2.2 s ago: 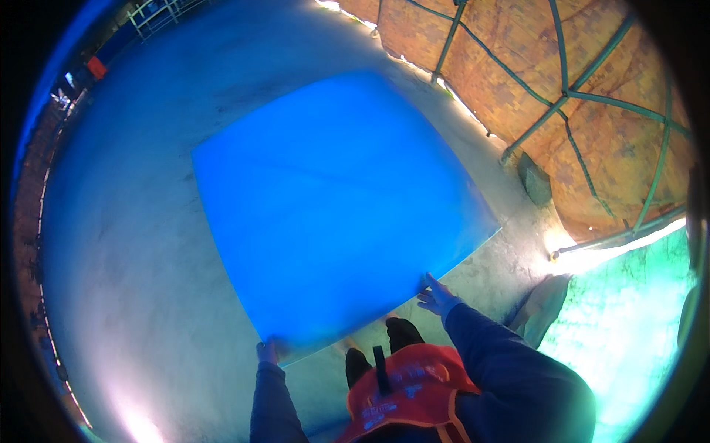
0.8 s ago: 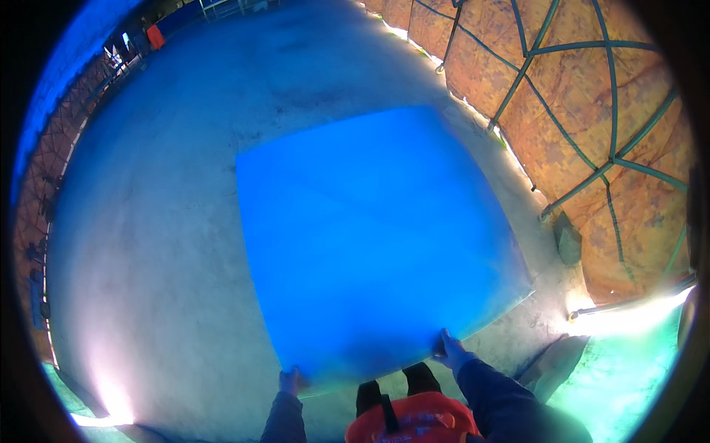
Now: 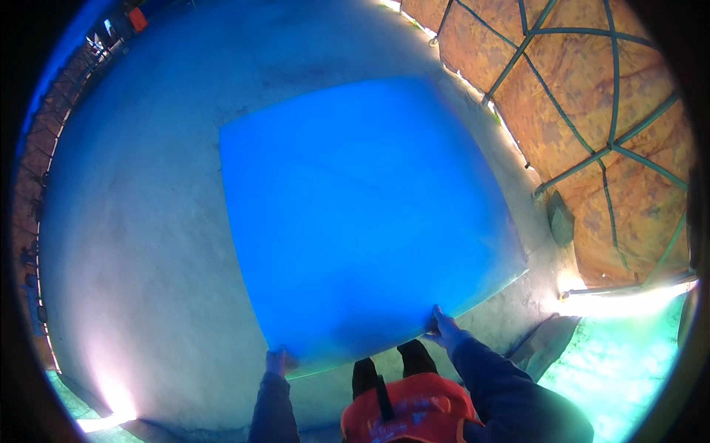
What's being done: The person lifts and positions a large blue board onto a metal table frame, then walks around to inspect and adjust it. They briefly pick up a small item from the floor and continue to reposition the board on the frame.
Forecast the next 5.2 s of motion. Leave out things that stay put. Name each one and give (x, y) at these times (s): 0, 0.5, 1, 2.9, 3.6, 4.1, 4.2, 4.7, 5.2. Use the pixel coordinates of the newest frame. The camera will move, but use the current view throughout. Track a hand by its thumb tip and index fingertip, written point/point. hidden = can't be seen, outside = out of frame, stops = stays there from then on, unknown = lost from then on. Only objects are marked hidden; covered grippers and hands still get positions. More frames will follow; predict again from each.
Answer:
metal table with shiny blue top: (358, 210) (348, 210) (331, 204) (382, 219) (388, 210) (365, 197) (358, 196) (329, 227) (329, 227)
left hand: (284, 348)/(286, 352) (288, 341)/(288, 345) (293, 337)/(291, 344) (320, 366)/(301, 360) (455, 304)/(436, 291) (455, 280)/(447, 280) (456, 260)/(448, 260) (494, 220)/(477, 228) (439, 107)/(426, 112)
right hand: (436, 305)/(427, 313) (438, 302)/(428, 312) (442, 298)/(428, 304) (457, 355)/(461, 347) (554, 333)/(548, 335) (581, 296)/(580, 299) (585, 279)/(581, 284) (563, 178)/(562, 182) (510, 94)/(511, 99)

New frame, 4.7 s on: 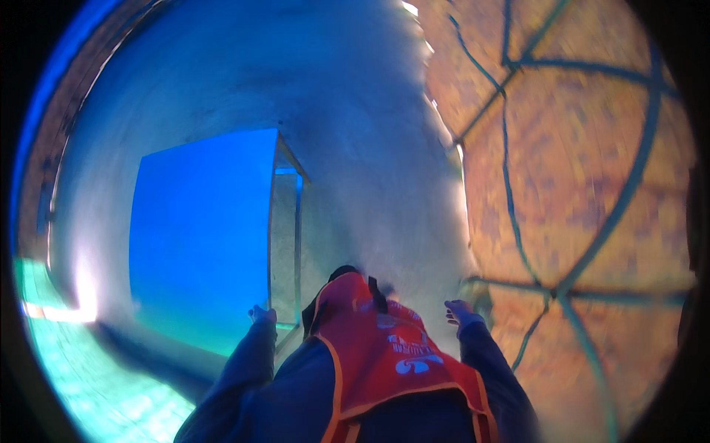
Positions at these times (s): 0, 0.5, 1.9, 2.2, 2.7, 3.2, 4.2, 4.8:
left hand: (273, 309)/(257, 306) (276, 173)/(264, 176) (192, 88)/(191, 98) (182, 92)/(184, 99) (140, 101)/(140, 106) (132, 101)/(134, 103) (95, 129)/(96, 128) (73, 156)/(74, 159)
right hand: (443, 303)/(447, 303) (428, 156)/(432, 164) (245, 33)/(248, 33) (201, 37)/(204, 37) (165, 64)/(169, 63) (140, 68)/(142, 67) (103, 101)/(104, 100) (84, 121)/(84, 120)

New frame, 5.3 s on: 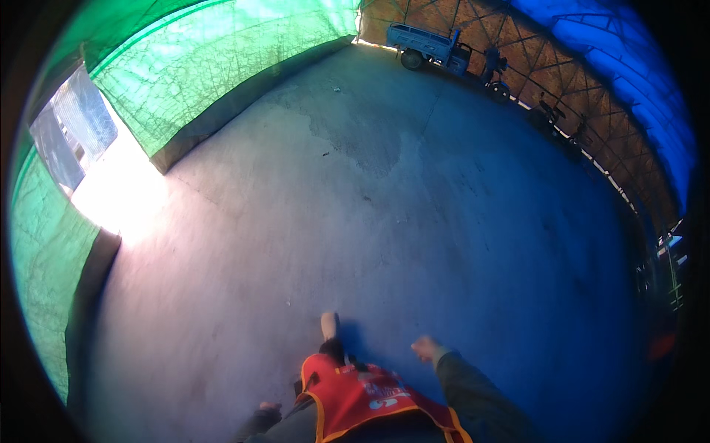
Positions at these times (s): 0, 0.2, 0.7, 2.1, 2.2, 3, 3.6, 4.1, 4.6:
small flattened cigarette pack: (336, 90) (336, 90) (336, 90) (336, 90) (336, 90) (336, 90) (335, 84) (329, 50) (328, 34)
left hand: (285, 404)/(279, 401) (293, 349)/(286, 347) (310, 194)/(305, 195) (339, 70)/(340, 74) (338, 70)/(339, 74) (336, 68)/(340, 73) (335, 70)/(339, 74) (328, 53)/(324, 53) (328, 36)/(327, 37)
right hand: (411, 345)/(415, 346) (410, 300)/(414, 301) (409, 206)/(412, 211) (371, 68)/(373, 71) (369, 67)/(371, 70) (337, 82)/(338, 87) (337, 83)/(337, 85) (335, 49)/(334, 49) (332, 33)/(330, 31)

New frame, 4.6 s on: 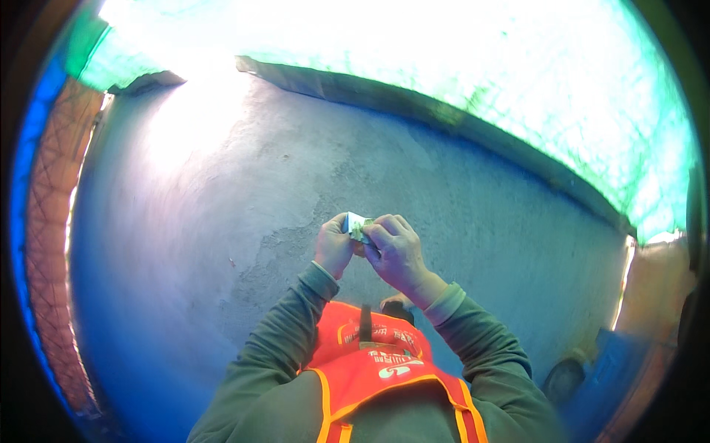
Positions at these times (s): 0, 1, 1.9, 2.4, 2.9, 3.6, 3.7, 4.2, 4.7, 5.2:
small flattened cigarette pack: (357, 227) (141, 281) (93, 241) (77, 227) (73, 222) (66, 217) (65, 217) (63, 210) (60, 207) (57, 200)
left hand: (357, 228)/(363, 223) (141, 284)/(141, 283) (92, 244)/(91, 242) (79, 231)/(77, 228) (71, 225)/(72, 224) (65, 219)/(65, 220) (64, 218)/(64, 218) (62, 212)/(62, 212) (59, 207)/(60, 208) (57, 202)/(58, 201)
right hand: (364, 245)/(364, 234) (143, 280)/(142, 276) (92, 241)/(96, 242) (73, 225)/(77, 230) (71, 222)/(74, 223) (65, 214)/(68, 217) (65, 214)/(67, 217) (63, 210)/(64, 209) (60, 206)/(60, 206) (56, 200)/(57, 198)

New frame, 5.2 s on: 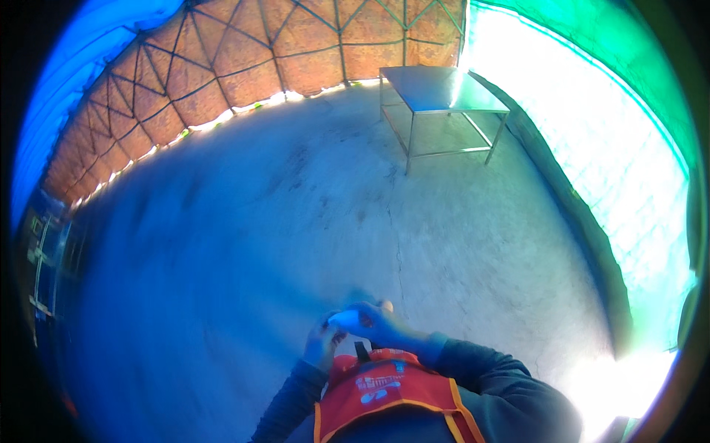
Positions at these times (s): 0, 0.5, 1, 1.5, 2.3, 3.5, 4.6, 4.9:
metal table with shiny blue top: (440, 89) (440, 89) (440, 89) (440, 89) (440, 89) (429, 88) (427, 82) (428, 80)
small flattened cigarette pack: (345, 320) (298, 172) (304, 104) (317, 66) (345, 51) (401, 80) (394, 78) (394, 78)
left hand: (332, 320)/(336, 312) (289, 169)/(293, 174) (302, 99)/(302, 105) (315, 65)/(316, 69) (345, 50)/(347, 52) (392, 68)/(392, 73) (387, 69)/(386, 74) (385, 72)/(383, 77)
right hand: (348, 328)/(351, 308) (302, 169)/(302, 161) (305, 103)/(307, 105) (320, 63)/(319, 65) (346, 52)/(347, 52) (400, 79)/(401, 82) (394, 77)/(394, 80) (393, 76)/(393, 79)

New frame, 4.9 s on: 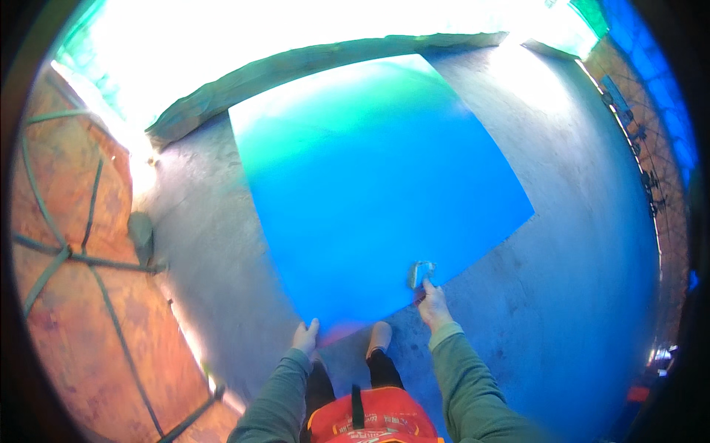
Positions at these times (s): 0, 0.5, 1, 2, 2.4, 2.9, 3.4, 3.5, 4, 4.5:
metal table with shiny blue top: (372, 183) (369, 187) (367, 186) (381, 202) (385, 200) (397, 207) (384, 225) (379, 236) (379, 236) (340, 294)
small flattened cigarette pack: (420, 275) (422, 279) (421, 281) (412, 282) (408, 283) (405, 290) (399, 287) (412, 291) (378, 342) (361, 337)
left hand: (314, 321)/(314, 323) (317, 326)/(317, 326) (317, 326)/(312, 328) (303, 326)/(305, 322) (305, 331)/(307, 326) (293, 333)/(297, 332) (297, 329)/(301, 329) (302, 330)/(305, 329) (314, 347)/(313, 337) (350, 339)/(348, 335)
right hand: (426, 279)/(421, 277) (421, 286)/(418, 282) (421, 287)/(416, 284) (414, 281)/(411, 282) (413, 286)/(409, 285) (407, 291)/(404, 288) (407, 291)/(401, 291) (417, 296)/(411, 292) (379, 345)/(380, 340) (363, 339)/(362, 338)

